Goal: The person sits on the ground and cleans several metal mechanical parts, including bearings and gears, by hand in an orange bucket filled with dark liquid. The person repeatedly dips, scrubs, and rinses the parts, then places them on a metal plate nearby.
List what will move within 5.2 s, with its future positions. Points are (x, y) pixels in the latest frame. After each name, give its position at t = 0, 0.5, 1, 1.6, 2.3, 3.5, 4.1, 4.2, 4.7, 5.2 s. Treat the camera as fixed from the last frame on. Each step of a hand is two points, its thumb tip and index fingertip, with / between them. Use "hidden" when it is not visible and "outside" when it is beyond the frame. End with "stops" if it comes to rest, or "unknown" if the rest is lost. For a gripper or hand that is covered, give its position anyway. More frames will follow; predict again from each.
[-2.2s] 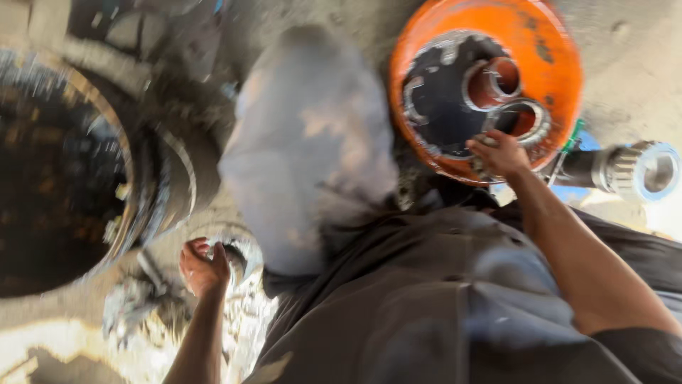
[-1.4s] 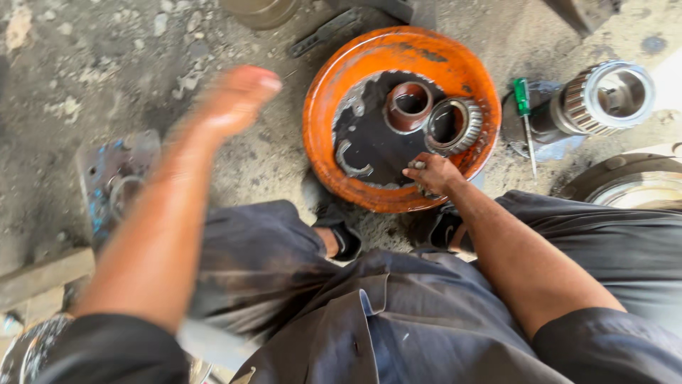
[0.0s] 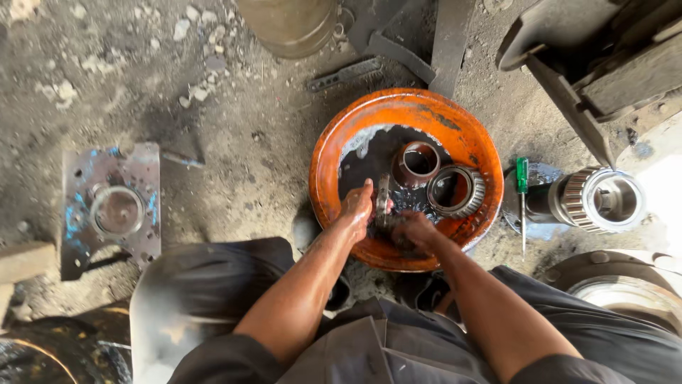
notched metal ring nut: (383, 203) (395, 206) (406, 207) (388, 213) (363, 216) (361, 218) (364, 215) (366, 215) (381, 211) (372, 214)
dark oil-soaked rag: (403, 233) (417, 208) (397, 217) (401, 234) (395, 238) (391, 236) (391, 224) (387, 227) (407, 226) (398, 237)
left hand: (368, 180)/(386, 197) (386, 195)/(389, 214) (403, 213)/(403, 211) (388, 206)/(380, 213) (351, 185)/(370, 188) (349, 187)/(368, 190) (353, 182)/(370, 187) (357, 185)/(367, 187) (364, 182)/(353, 198) (357, 185)/(355, 198)
right hand: (395, 233)/(397, 219) (409, 209)/(408, 189) (405, 199)/(397, 197) (384, 224)/(388, 223) (398, 222)/(398, 211) (391, 244)/(389, 240) (399, 224)/(397, 218) (398, 213)/(396, 209) (418, 209)/(403, 210) (406, 204)/(396, 219)

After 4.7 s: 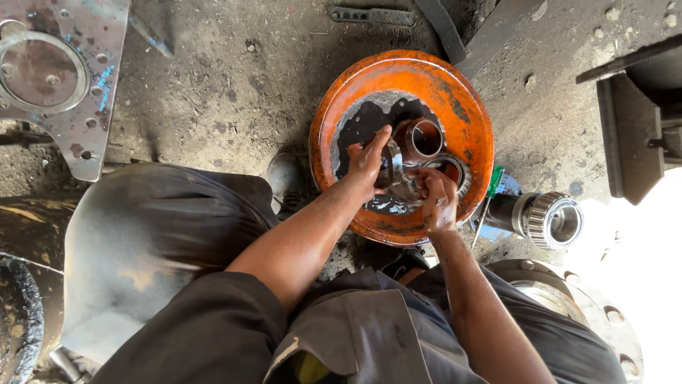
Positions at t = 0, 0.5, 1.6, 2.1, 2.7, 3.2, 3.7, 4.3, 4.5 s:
notched metal ring nut: (390, 164) (378, 165) (377, 163) (375, 166) (375, 164) (374, 165) (375, 162) stops
dark oil-soaked rag: (410, 188) (394, 196) (394, 185) (399, 180) (389, 187) stops
left hand: (386, 129)/(358, 143) (377, 129)/(359, 144) (384, 135)/(347, 150) (382, 138)/(342, 150) (380, 139)/(341, 151) (381, 138)/(336, 150) (386, 138)/(344, 146) (385, 137)/(338, 143) (385, 139)/(337, 142)
right hand: (429, 175)/(412, 171) (415, 166)/(398, 178) (397, 170)/(401, 167) (394, 176)/(397, 166) (393, 177)/(393, 173) (395, 178)/(396, 171) (398, 174)/(401, 166) (398, 174)/(397, 169) (397, 175)/(396, 170)

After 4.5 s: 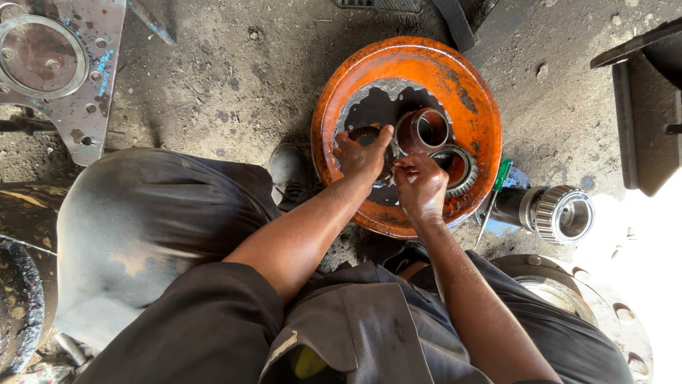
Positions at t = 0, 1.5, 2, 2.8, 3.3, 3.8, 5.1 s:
notched metal ring nut: (376, 151) (395, 156) (384, 145) (385, 148) (386, 150) (382, 157) (390, 167)
dark oil-soaked rag: (391, 178) hidden (411, 175) (405, 187) (386, 196) (387, 185) (409, 171)
left hand: (387, 130)/(339, 133) (398, 120)/(386, 117) (377, 108)/(373, 124) (384, 113)/(392, 128) (381, 113)/(396, 134) (382, 122)/(398, 135) (397, 123)/(417, 157)
right hand: (399, 168)/(398, 163) (396, 173)/(424, 140) (427, 159)/(426, 148) (425, 165)/(422, 166) (391, 190)/(401, 173) (374, 202)/(381, 180) (416, 179)/(417, 155)

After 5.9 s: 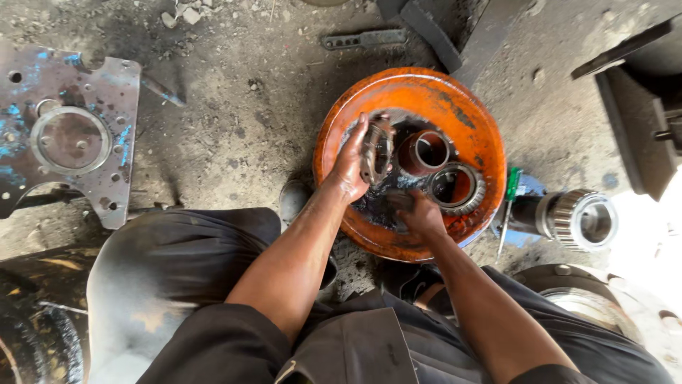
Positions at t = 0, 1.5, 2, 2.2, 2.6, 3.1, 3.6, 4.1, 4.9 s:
notched metal ring nut: (376, 151) (378, 173) (379, 161) (391, 163) (389, 166) (394, 166) (382, 165) (389, 166) (395, 168)
dark oil-soaked rag: (400, 201) (385, 193) (413, 198) (391, 194) (390, 190) (391, 190) (416, 186) (393, 181) (396, 186)
left hand: (360, 117)/(384, 119) (384, 159)/(392, 160) (391, 150)/(396, 135) (404, 164)/(404, 146) (400, 159)/(398, 145) (405, 165)/(405, 151) (392, 146)/(398, 138) (402, 157)/(402, 153) (407, 157)/(399, 153)
right hand: (400, 212)/(410, 191) (385, 203)/(385, 192) (412, 194)/(416, 196) (388, 199)/(390, 188) (381, 202)/(385, 183) (396, 199)/(402, 188) (413, 194)/(414, 189) (388, 201)/(389, 178) (392, 196)/(399, 173)

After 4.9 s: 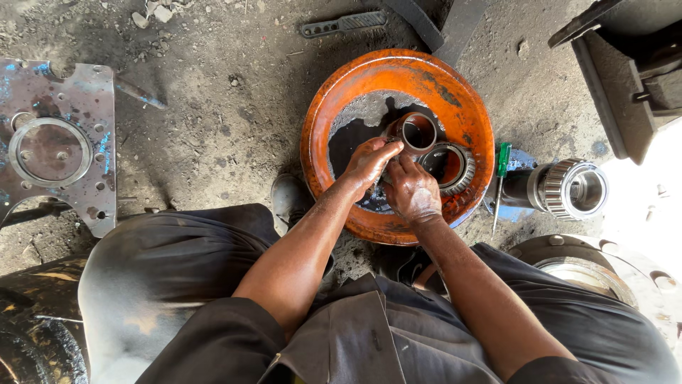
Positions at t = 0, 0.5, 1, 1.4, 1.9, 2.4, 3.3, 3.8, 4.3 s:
notched metal ring nut: (387, 156) (365, 153) (373, 168) (375, 171) (368, 159) (376, 170) (376, 174) (376, 175) (379, 183)
dark oil-soaked rag: (389, 174) (424, 173) (387, 167) (388, 167) (418, 176) (379, 206) (387, 189) (399, 183) (404, 184)
left hand: (399, 144)/(391, 140) (363, 117)/(372, 141) (381, 129)/(382, 147) (387, 134)/(389, 155) (362, 119)/(372, 149) (360, 130)/(388, 150) (358, 143)/(371, 160) (372, 132)/(401, 155) (373, 141)/(377, 149)
right hand: (386, 185)/(391, 161) (421, 183)/(425, 175) (385, 188)/(383, 166) (387, 185)/(387, 166) (415, 186)/(420, 179) (368, 214)/(380, 200) (386, 184)/(373, 166) (398, 160)/(395, 173) (396, 185)/(396, 168)

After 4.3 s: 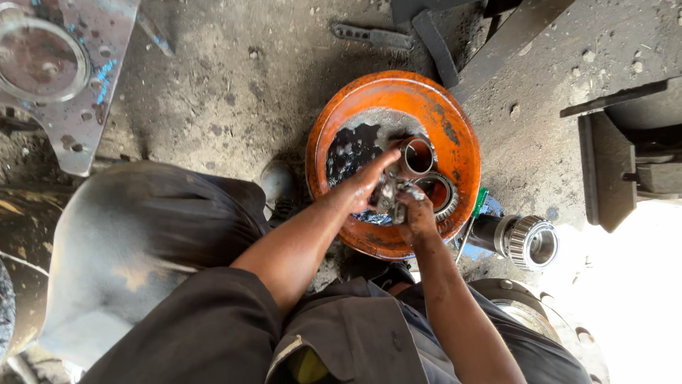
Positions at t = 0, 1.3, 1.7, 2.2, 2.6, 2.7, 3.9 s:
notched metal ring nut: (385, 192) (396, 173) (399, 171) (397, 174) (399, 172) (401, 168) (387, 179)
dark oil-soaked rag: (405, 199) (427, 170) (428, 173) (436, 183) (419, 199) (415, 202) (407, 181)
left hand: (394, 151)/(387, 160) (404, 145)/(380, 146) (408, 145)/(380, 144) (402, 144)/(378, 145) (419, 170)/(399, 155) (424, 182)/(397, 150) (400, 147)/(401, 160)
right hand: (398, 198)/(399, 183) (425, 170)/(418, 151) (427, 174)/(424, 155) (414, 172)/(419, 163) (397, 194)/(403, 185) (395, 195)/(402, 186) (410, 178)/(410, 172)

